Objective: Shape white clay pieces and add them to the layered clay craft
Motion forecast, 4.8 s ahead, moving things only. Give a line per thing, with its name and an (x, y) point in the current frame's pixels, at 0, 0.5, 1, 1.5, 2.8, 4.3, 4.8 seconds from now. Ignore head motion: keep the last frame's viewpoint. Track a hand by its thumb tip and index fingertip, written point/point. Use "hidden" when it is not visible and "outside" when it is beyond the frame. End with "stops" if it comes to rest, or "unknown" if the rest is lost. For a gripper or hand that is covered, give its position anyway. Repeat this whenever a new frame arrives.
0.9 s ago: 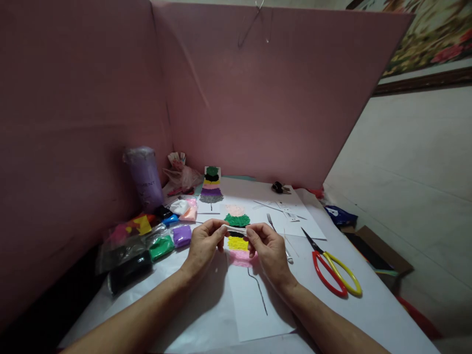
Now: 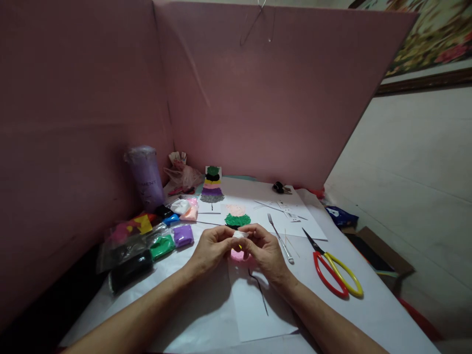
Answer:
left hand: (243, 238)/(241, 242) (242, 238)/(240, 243) (244, 238)/(241, 242) (242, 234)/(238, 242) (239, 230)/(239, 228) (237, 225)/(230, 233) (237, 226)/(236, 225)
right hand: (238, 237)/(239, 234) (241, 233)/(237, 231) (241, 233)/(238, 236) (241, 233)/(239, 236) (244, 231)/(238, 229) (248, 227)/(246, 229) (249, 226)/(246, 225)

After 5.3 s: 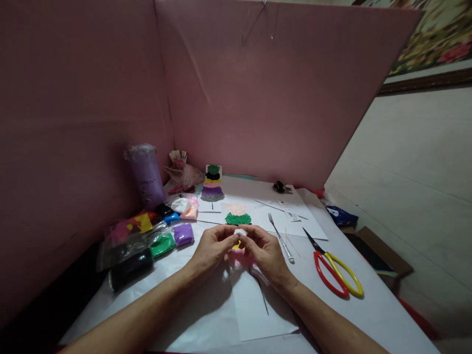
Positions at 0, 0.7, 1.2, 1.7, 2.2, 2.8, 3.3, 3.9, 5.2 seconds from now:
white clay piece: (240, 233) (240, 232) (240, 225) (240, 231) (239, 233) (240, 229) (240, 223) (241, 233) (241, 224)
left hand: (244, 233)/(243, 234) (240, 228)/(236, 235) (231, 222)/(229, 225) (242, 233)/(242, 230) (243, 234)/(239, 239) (233, 225)/(227, 233) (227, 219)/(224, 226) (241, 232)/(241, 233) (233, 222)/(231, 219)
right hand: (241, 235)/(238, 229) (246, 229)/(244, 231) (253, 222)/(252, 221) (240, 237)/(239, 226) (240, 234)/(236, 233) (250, 227)/(248, 227) (256, 222)/(256, 222) (239, 236)/(238, 229) (254, 221)/(251, 222)

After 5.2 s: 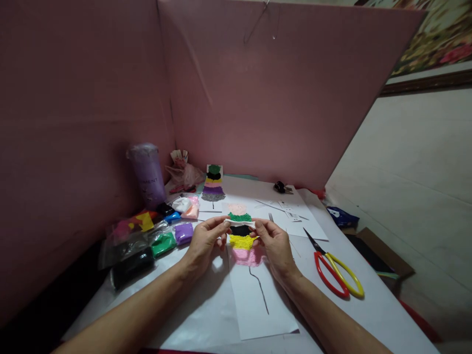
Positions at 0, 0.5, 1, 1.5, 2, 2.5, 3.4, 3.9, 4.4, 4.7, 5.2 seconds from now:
white clay piece: (241, 223) (241, 232) (240, 233) (239, 216) (239, 231) (241, 231) (241, 231) (240, 233) (239, 226) (239, 227) (237, 233)
left hand: (233, 221)/(231, 218) (242, 231)/(239, 235) (240, 231)/(234, 237) (221, 213)/(220, 218) (243, 231)/(241, 234) (238, 227)/(233, 237) (243, 233)/(242, 232) (242, 233)/(238, 238) (230, 222)/(227, 228) (238, 228)/(236, 223) (240, 233)/(240, 233)
right hand: (254, 220)/(251, 221) (238, 236)/(237, 228) (242, 231)/(243, 232) (261, 217)/(264, 219) (241, 234)/(241, 230) (246, 228)/(249, 231) (240, 235)/(242, 230) (239, 233)/(241, 234) (250, 224)/(251, 224) (247, 226)/(244, 222) (237, 237)/(235, 227)

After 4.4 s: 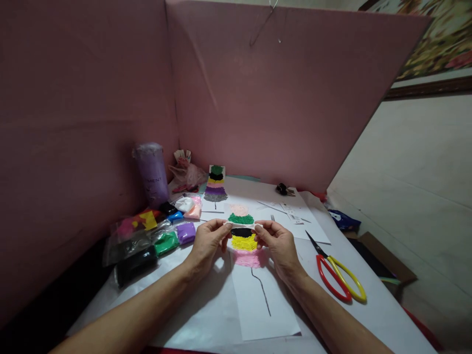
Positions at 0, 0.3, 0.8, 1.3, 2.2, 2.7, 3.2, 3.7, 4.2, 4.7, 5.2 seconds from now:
left hand: (235, 223)/(231, 229) (242, 228)/(240, 223) (244, 234)/(244, 234) (246, 233)/(241, 239) (241, 227)/(240, 223) (246, 232)/(243, 238) (245, 230)/(239, 237) (235, 222)/(232, 230) (245, 233)/(244, 232) (246, 235)/(242, 240) (233, 224)/(227, 232)
right hand: (254, 225)/(255, 225) (251, 227)/(248, 223) (242, 237)/(239, 228) (244, 233)/(243, 234) (253, 224)/(254, 227) (246, 231)/(242, 232) (246, 230)/(246, 231) (257, 222)/(256, 225) (242, 237)/(242, 229) (243, 234)/(241, 233) (256, 226)/(255, 226)

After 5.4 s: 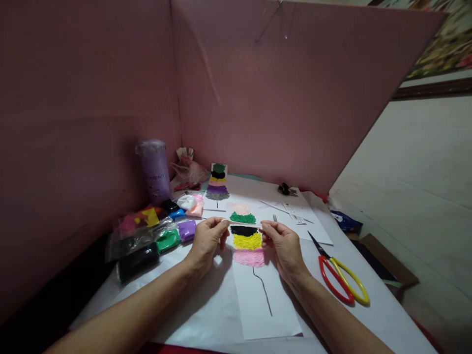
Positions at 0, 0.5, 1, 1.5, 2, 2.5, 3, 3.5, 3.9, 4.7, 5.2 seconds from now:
white clay piece: (246, 225) (246, 231) (245, 233) (246, 227) (247, 226) (245, 233) (246, 234) (246, 225) (245, 231) (247, 235) (246, 219)
left hand: (232, 220)/(227, 229) (245, 228)/(242, 224) (249, 233)/(244, 238) (238, 223)/(233, 229) (240, 223)/(239, 224) (247, 232)/(243, 239) (247, 232)/(241, 241) (236, 220)/(232, 228) (245, 229)/(242, 228) (249, 232)/(244, 242) (232, 216)/(227, 223)
right hand: (261, 223)/(261, 223) (252, 229)/(248, 225) (246, 232)/(244, 231) (259, 224)/(258, 225) (260, 221)/(253, 223) (246, 233)/(244, 230) (246, 233)/(246, 233) (259, 223)/(259, 224) (251, 228)/(248, 226) (245, 234)/(246, 237) (263, 221)/(264, 224)

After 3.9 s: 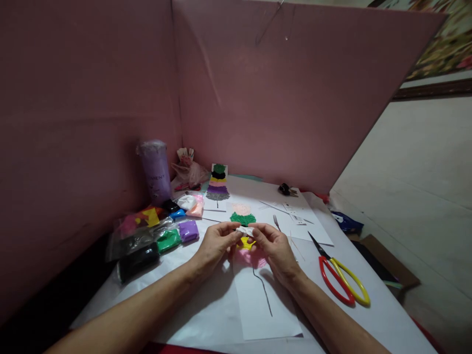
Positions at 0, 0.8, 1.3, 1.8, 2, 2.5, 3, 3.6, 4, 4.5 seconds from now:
white clay piece: (246, 231) (248, 235) (247, 220) (246, 233) (247, 236) (246, 234) (247, 236) (248, 236) (246, 235) (249, 229)
left hand: (246, 230)/(243, 228) (250, 233)/(245, 243) (233, 216)/(228, 224) (249, 232)/(246, 232) (251, 236)/(245, 229) (250, 235)/(245, 236) (252, 238)/(249, 236) (253, 235)/(250, 240) (253, 234)/(244, 240) (242, 224)/(236, 230)
right hand: (252, 229)/(249, 226) (246, 234)/(246, 237) (264, 222)/(265, 225) (249, 230)/(245, 231) (245, 237)/(243, 234) (245, 238)/(248, 236) (246, 236)/(247, 237) (248, 234)/(248, 238) (248, 234)/(249, 238) (262, 223)/(263, 227)

